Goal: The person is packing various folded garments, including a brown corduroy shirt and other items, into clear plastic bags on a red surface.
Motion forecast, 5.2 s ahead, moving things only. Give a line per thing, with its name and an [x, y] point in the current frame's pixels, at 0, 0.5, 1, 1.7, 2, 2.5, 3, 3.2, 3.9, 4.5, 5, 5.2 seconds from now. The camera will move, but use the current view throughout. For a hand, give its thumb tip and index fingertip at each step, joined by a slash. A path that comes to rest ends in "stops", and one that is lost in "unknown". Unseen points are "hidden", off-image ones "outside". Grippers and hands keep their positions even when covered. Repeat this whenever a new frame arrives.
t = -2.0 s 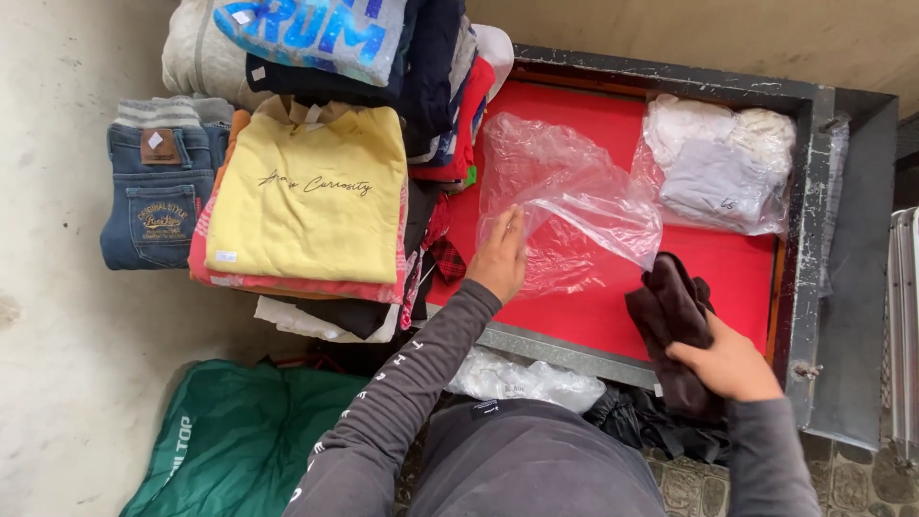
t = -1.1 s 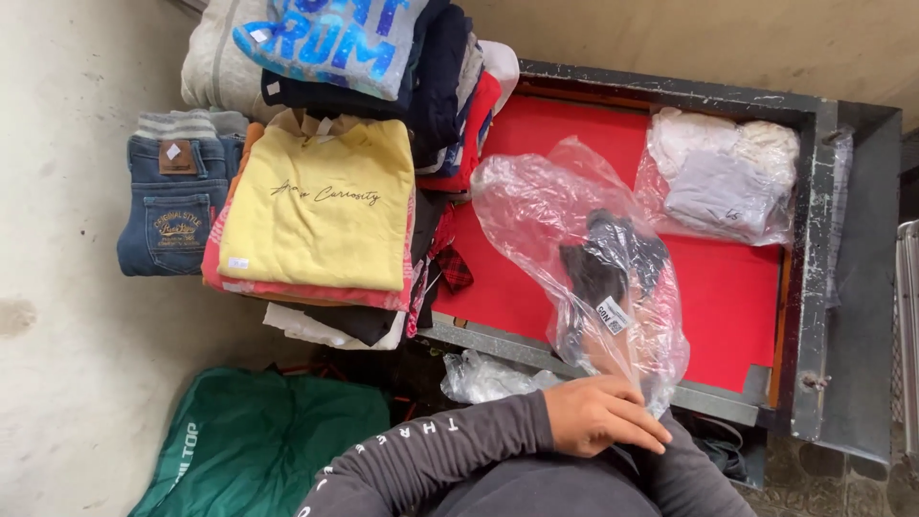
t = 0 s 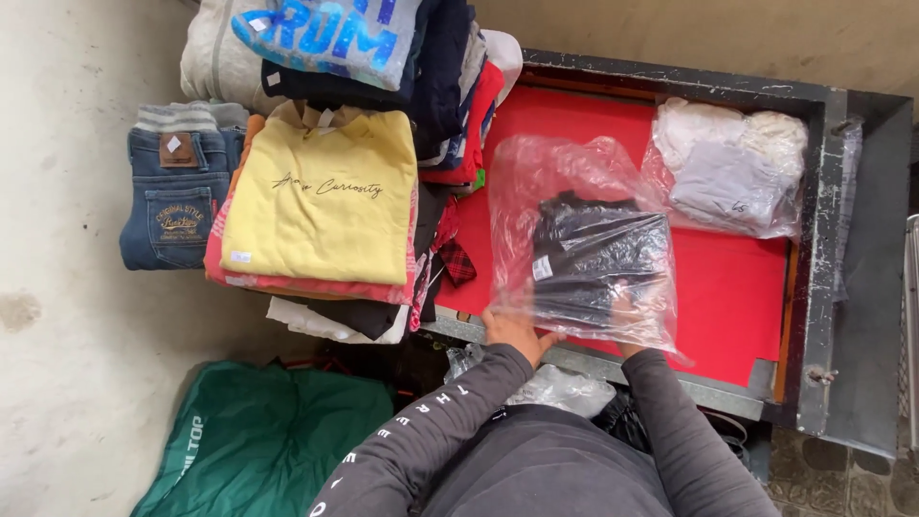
dark brown folded corduroy shirt: [597, 263] [607, 239] [607, 242] [603, 221] [601, 216] [593, 210] [588, 209] [588, 209] [590, 226] [645, 237] [603, 263] [585, 246]
clear plastic bag with label: [584, 247] [601, 267] [600, 266] [599, 246] [596, 249] [596, 244] [596, 247] [601, 246] [584, 255] [639, 255] [599, 286] [581, 274]
left hand: [562, 338]/[529, 281] [573, 371]/[555, 361] [564, 347]/[559, 319] [575, 325]/[570, 301] [570, 358]/[557, 323] [577, 356]/[570, 307] [577, 320]/[575, 290] [580, 314]/[581, 258] [579, 301]/[573, 268] [553, 245]/[583, 258] [548, 299]/[520, 268] [539, 294]/[512, 269]
right hand: [624, 307]/[625, 288] [588, 307]/[614, 285] [597, 316]/[594, 273] [612, 280]/[605, 230] [592, 289]/[583, 250] [593, 310]/[597, 263] [576, 328]/[584, 312] [562, 389]/[558, 375] [611, 268]/[626, 254] [533, 312]/[537, 280] [630, 308]/[662, 287] [632, 317]/[657, 270]

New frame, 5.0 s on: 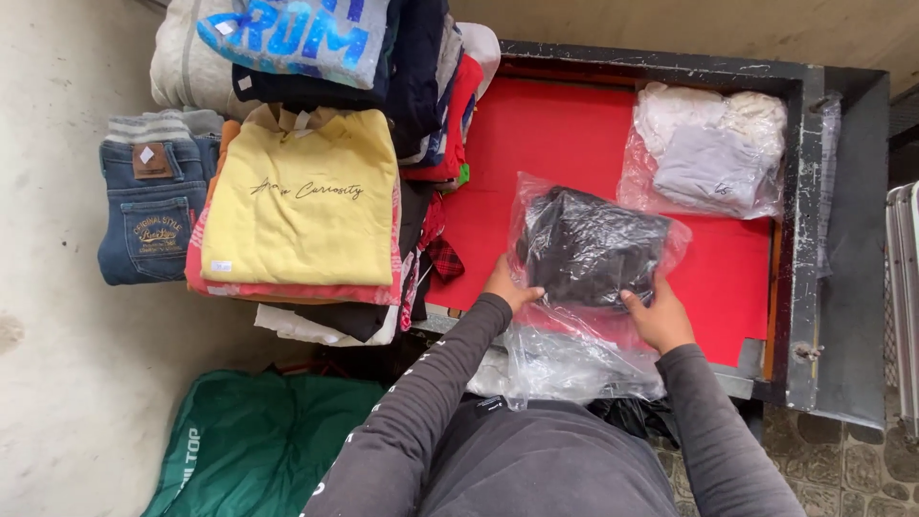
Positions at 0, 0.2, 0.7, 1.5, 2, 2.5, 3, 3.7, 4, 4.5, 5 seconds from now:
dark brown folded corduroy shirt: [593, 248] [574, 233] [569, 225] [569, 232] [557, 288] [545, 306] stops
clear plastic bag with label: [590, 273] [571, 261] [569, 258] [566, 282] [560, 302] stops
left hand: [540, 288]/[510, 259] [531, 283]/[502, 260] [531, 267]/[511, 265] [492, 343]/[482, 332] [482, 318]/[478, 340] [464, 251]/[473, 272] [462, 238]/[473, 239] [494, 242]/[481, 221] [540, 283]/[527, 255] [536, 283]/[513, 250] [514, 263]/[509, 249]
right hand: [621, 292]/[652, 270] [624, 302]/[646, 253] [609, 280]/[636, 262] [652, 366]/[647, 343] [676, 343]/[662, 349] [700, 277]/[683, 283] [715, 278]/[711, 280] [644, 247]/[653, 251] [630, 244]/[640, 225] [566, 287]/[576, 255] [610, 262]/[620, 244]

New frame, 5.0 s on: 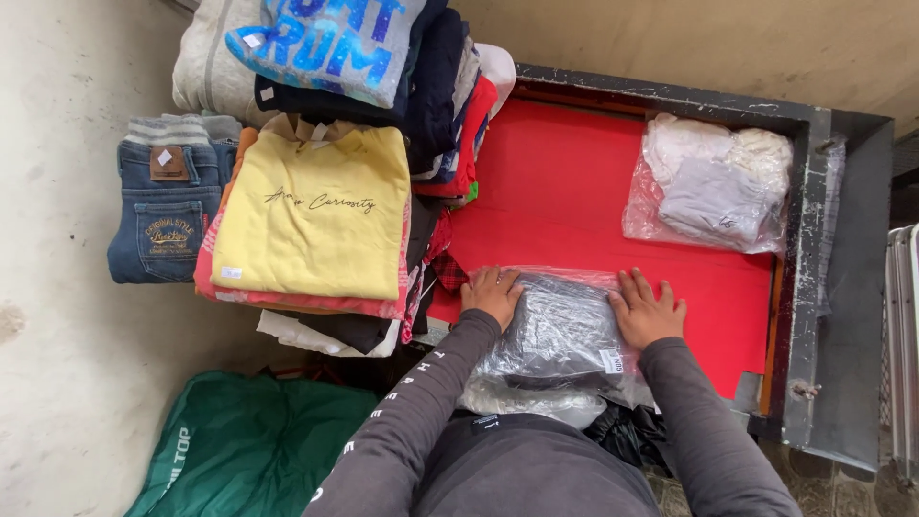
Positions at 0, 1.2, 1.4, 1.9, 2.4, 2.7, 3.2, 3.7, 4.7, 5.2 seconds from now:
dark brown folded corduroy shirt: [554, 330] [575, 296] [581, 299] [581, 299] [568, 282] [578, 281] [570, 290] [597, 277] [576, 306] [578, 297]
clear plastic bag with label: [557, 327] [575, 300] [582, 305] [578, 302] [567, 285] [578, 279] [570, 287] [602, 267] [577, 298] [579, 290]
left hand: [520, 285]/[515, 270] [529, 351]/[530, 340] [572, 332]/[558, 278] [564, 340]/[556, 281] [522, 278]/[504, 230] [549, 315]/[523, 284] [548, 282]/[522, 287] [561, 298]/[552, 266] [549, 297]/[516, 298] [545, 283]/[539, 281]
right hand: [614, 290]/[625, 272] [636, 358]/[640, 347] [588, 317]/[615, 284] [578, 320]/[604, 282] [596, 301]/[616, 278] [580, 315]/[612, 280] [602, 301]/[629, 288] [608, 316]/[655, 277] [584, 322]/[634, 306] [582, 339]/[635, 305]

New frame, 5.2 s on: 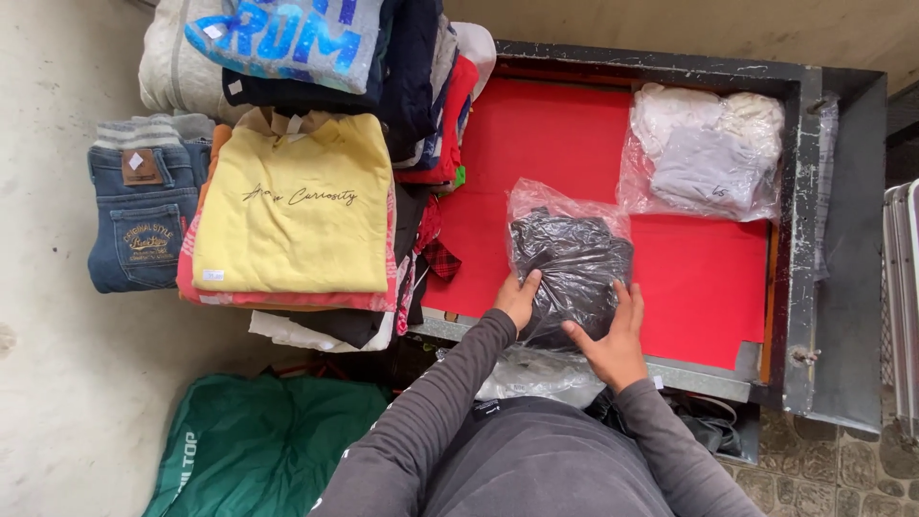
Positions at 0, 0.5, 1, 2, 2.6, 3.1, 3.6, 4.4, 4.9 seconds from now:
dark brown folded corduroy shirt: [570, 277] [588, 289] [581, 278] [567, 277] [569, 268] [571, 280] [568, 286] [708, 174] [722, 147]
clear plastic bag with label: [570, 270] [589, 282] [580, 275] [567, 271] [568, 264] [571, 281] [568, 286] [709, 174] [722, 147]
left hand: [536, 265]/[531, 264] [557, 264]/[551, 266] [522, 283]/[537, 248] [511, 305]/[510, 306] [536, 264]/[516, 239] [544, 247]/[524, 247] [528, 242]/[512, 256] [649, 232]/[626, 174] [565, 337]/[564, 318]
right hand: [575, 319]/[627, 282] [620, 300]/[629, 285] [624, 306]/[643, 269] [609, 319]/[612, 320] [636, 298]/[626, 288] [631, 240]/[637, 249] [592, 295]/[619, 277] [732, 192]/[770, 182] [686, 217]/[671, 179]

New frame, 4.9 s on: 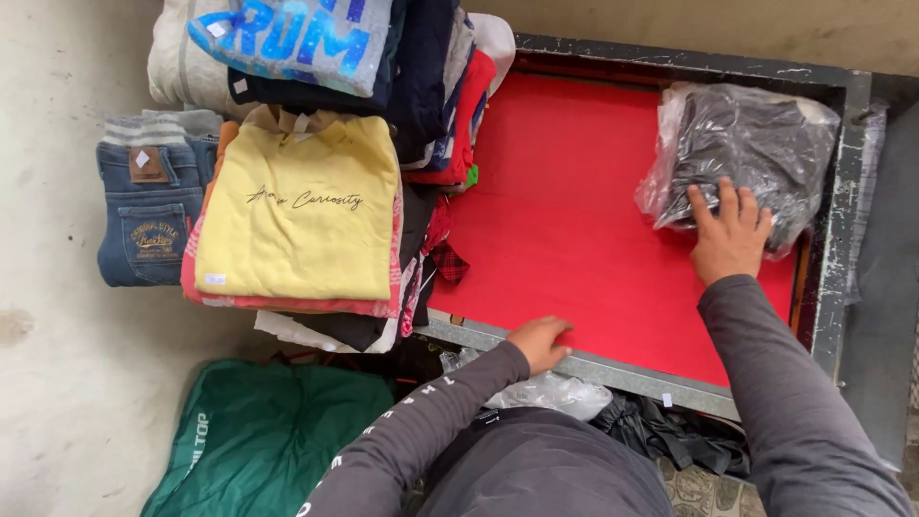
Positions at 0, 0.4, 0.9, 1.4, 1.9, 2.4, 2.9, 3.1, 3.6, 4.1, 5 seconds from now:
clear plastic bag with label: hidden hidden [540, 374] [566, 331] [596, 293] [563, 296] [574, 304] [582, 317] [561, 319] [574, 307] [568, 277]
left hand: [570, 348]/[571, 328] [537, 397]/[531, 372] [522, 337]/[522, 333] [532, 361]/[525, 337] [540, 397]/[546, 397] [474, 277]/[500, 284] [512, 292]/[517, 279] [506, 323]/[505, 305] [518, 234]/[516, 255] [525, 255]/[524, 239] [481, 204]/[462, 199]
right hand: [708, 231]/[694, 190] [667, 254]/[660, 207] [569, 335]/[566, 343] [658, 274]/[646, 288] [719, 213]/[709, 240] [562, 387]/[577, 399] [639, 308]/[660, 296] [666, 272]/[673, 259] [648, 257]/[643, 262] [679, 269]/[680, 254] [663, 273]/[652, 287]

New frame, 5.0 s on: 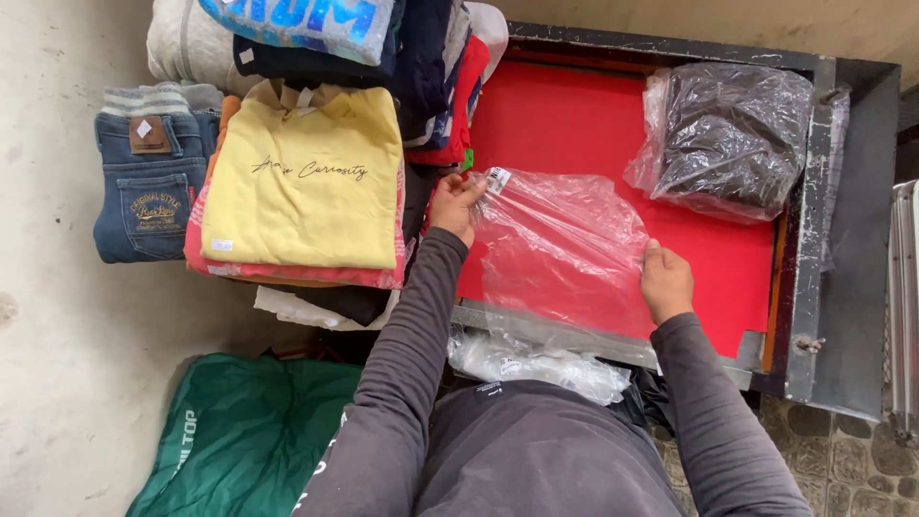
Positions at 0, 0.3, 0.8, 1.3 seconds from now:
clear plastic bag with label: [563, 251] [565, 252] [559, 244] [645, 274]
left hand: [478, 180]/[458, 177] [501, 227]/[480, 202] [526, 290]/[520, 252] [423, 247]/[396, 203]
right hand: [652, 245]/[642, 260] [654, 245]/[658, 252] [597, 307]/[602, 284] [679, 310]/[705, 292]

